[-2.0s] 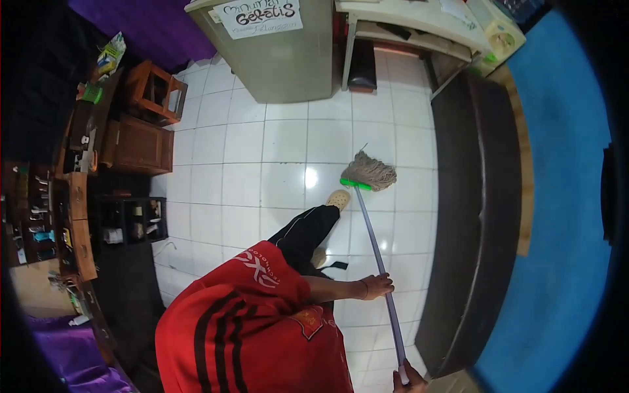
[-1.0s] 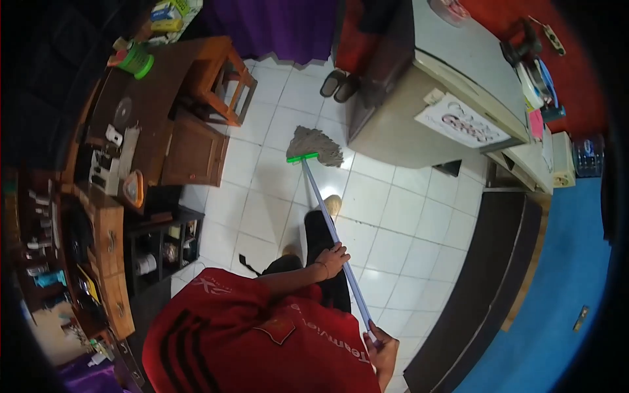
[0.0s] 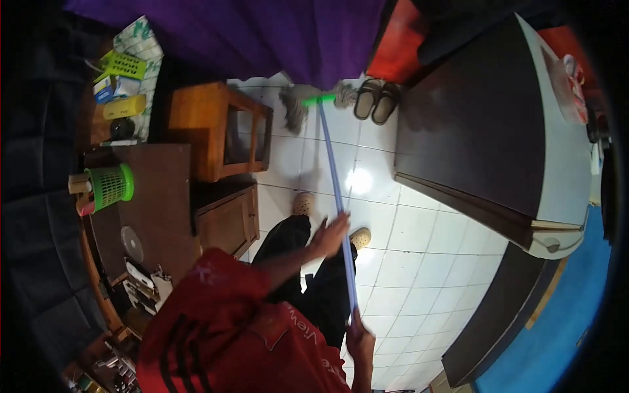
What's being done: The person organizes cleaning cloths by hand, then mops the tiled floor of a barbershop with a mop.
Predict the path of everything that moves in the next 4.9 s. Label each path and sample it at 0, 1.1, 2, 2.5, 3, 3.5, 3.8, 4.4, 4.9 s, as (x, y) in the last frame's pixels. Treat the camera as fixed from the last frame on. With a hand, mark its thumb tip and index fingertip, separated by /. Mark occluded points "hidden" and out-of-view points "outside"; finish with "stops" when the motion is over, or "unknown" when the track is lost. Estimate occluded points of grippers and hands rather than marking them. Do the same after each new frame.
string mop with blue handle: (335, 182) (336, 238) (382, 293) (359, 327) (324, 275) (299, 254) (310, 280) (306, 246) (349, 351)
left hand: (341, 234)/(348, 223) (336, 290)/(344, 281) (358, 310)/(370, 303) (358, 364)/(363, 361) (328, 287)/(329, 278) (312, 276)/(314, 267) (323, 311)/(322, 304) (309, 272)/(313, 260) outside/(358, 384)
right hand: (350, 327)/(361, 309) (340, 365)/(350, 351) (363, 368)/(370, 360) outside (329, 361)/(335, 350) (314, 351)/(321, 340) (325, 381)/(333, 373) (315, 321)/(322, 310) outside

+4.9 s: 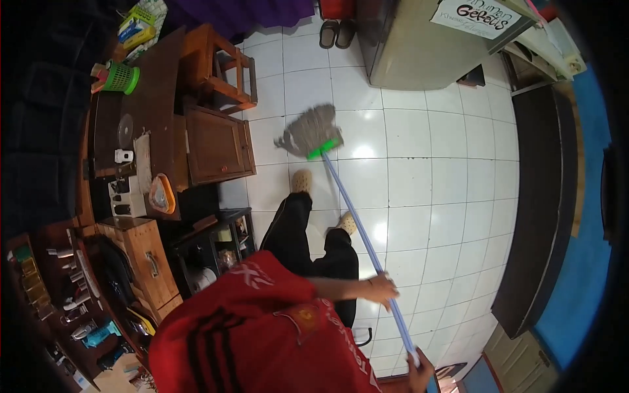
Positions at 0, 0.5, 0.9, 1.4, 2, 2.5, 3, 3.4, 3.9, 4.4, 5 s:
string mop with blue handle: (362, 234) (274, 189) (298, 251) (271, 199) (326, 205) (310, 60) (330, 229) (346, 302) (371, 164) (367, 250) (360, 360)
left hand: (386, 313)/(391, 296) (303, 232)/(299, 228) (332, 312)/(330, 304) (297, 244)/(297, 241) (335, 257)/(343, 248) (309, 234)/(306, 226) (337, 283)/(338, 263) (341, 313)/(346, 299) (325, 274)/(319, 261) (343, 317)/(345, 301) (351, 338)/(356, 328)
right hand: (411, 356)/(418, 348) (306, 286)/(313, 277) (336, 372)/(349, 365) (303, 314)/(315, 308) (339, 327)/(350, 320) (322, 118)/(329, 113) (352, 327)/(362, 317) outside/(352, 392) (372, 245)/(382, 236) (364, 311)/(374, 302) outside

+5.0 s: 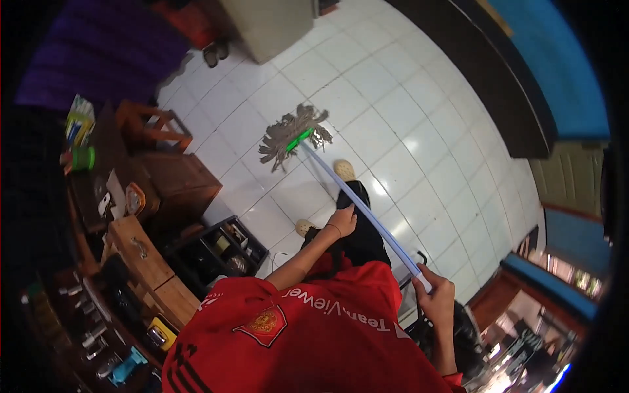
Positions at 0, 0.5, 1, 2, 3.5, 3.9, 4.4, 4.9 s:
string mop with blue handle: (352, 196) (266, 74) (338, 166) (246, 130) (293, 196) (299, 177) (191, 179) (197, 203)
left hand: (356, 216)/(354, 205) (337, 199)/(328, 196) (374, 209)/(363, 193) (346, 214)/(335, 212) (336, 191)/(345, 188) (319, 161)/(327, 164) (213, 161)/(218, 167) (216, 193)/(220, 198)
right hand: (417, 281)/(423, 268) (304, 101)/(307, 94) (416, 221)/(416, 204) (287, 145)/(285, 137) (383, 196)/(367, 182) (406, 146)/(399, 143) (208, 121)/(202, 116) (236, 173)/(229, 169)

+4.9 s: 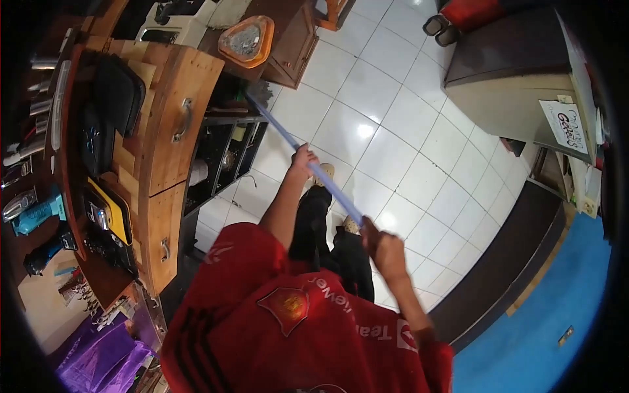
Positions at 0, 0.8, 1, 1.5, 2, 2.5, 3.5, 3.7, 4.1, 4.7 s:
string mop with blue handle: (292, 142) (381, 231) (377, 192) (380, 257) (365, 301) (447, 178) (427, 256) (454, 235) (434, 303) (453, 262)
left hand: (307, 140)/(304, 152) (389, 264)/(387, 269) (375, 211)/(365, 203) (364, 294)/(369, 287) (340, 349)/(336, 345) (401, 221)/(418, 213) (390, 290)/(394, 287) (418, 249)/(424, 244) (396, 346)/(399, 345) (419, 279)/(422, 277)
right hand: (369, 235)/(369, 219) (392, 359)/(386, 358) (376, 305)/(373, 301) (361, 336)/(362, 333) (338, 386)/(335, 382) (402, 249)/(392, 252) (387, 329)/(383, 328) (422, 288)/(416, 290) (400, 370)/(408, 362) (422, 321)/(428, 313)

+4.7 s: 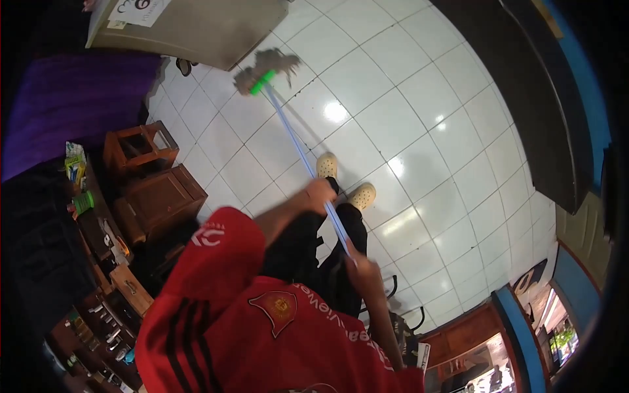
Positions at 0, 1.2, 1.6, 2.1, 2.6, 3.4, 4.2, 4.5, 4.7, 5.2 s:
string mop with blue handle: (303, 156) (388, 115) (452, 161) (406, 82) (457, 125) (513, 122) (478, 39) (510, 65) (475, 28) outside
left hand: (327, 209)/(325, 203) (405, 157)/(404, 150) (474, 218)/(473, 214) (427, 128)/(424, 125) (504, 198)/(500, 196) (535, 183)/(531, 180) (519, 108)/(514, 104) (555, 135)/(552, 133) (521, 83)/(520, 82) outside
right hand: (349, 259)/(350, 241) (451, 217)/(455, 193) (510, 278)/(513, 257) (483, 181)/(481, 160) (553, 258)/(552, 244) (590, 230)/(588, 220) (588, 122)/(582, 122) unknown

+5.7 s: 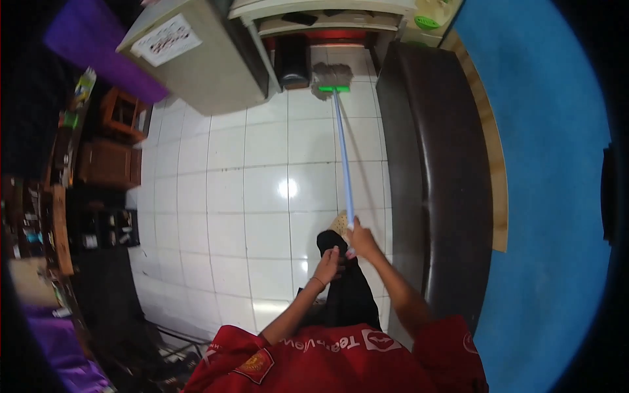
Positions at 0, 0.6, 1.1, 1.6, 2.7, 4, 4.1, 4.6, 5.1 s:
string mop with blue handle: (344, 157) (337, 173) (339, 102) (330, 265) (347, 172) (362, 171) (364, 188) (370, 304) (395, 191)
left hand: (337, 250)/(339, 253) (327, 259)/(331, 257) (335, 153)/(337, 163) (324, 367)/(320, 370) (349, 258)/(347, 263) (370, 238)/(368, 244) (369, 274)/(368, 281) outside (397, 276)/(397, 278)
right hand: (346, 230)/(353, 219) (335, 255)/(335, 253) (334, 149)/(339, 142) (320, 305)/(324, 302) (342, 203)/(352, 189) (357, 185)/(366, 171) (357, 218)/(367, 203) (358, 350)/(370, 336) (386, 243)/(399, 226)

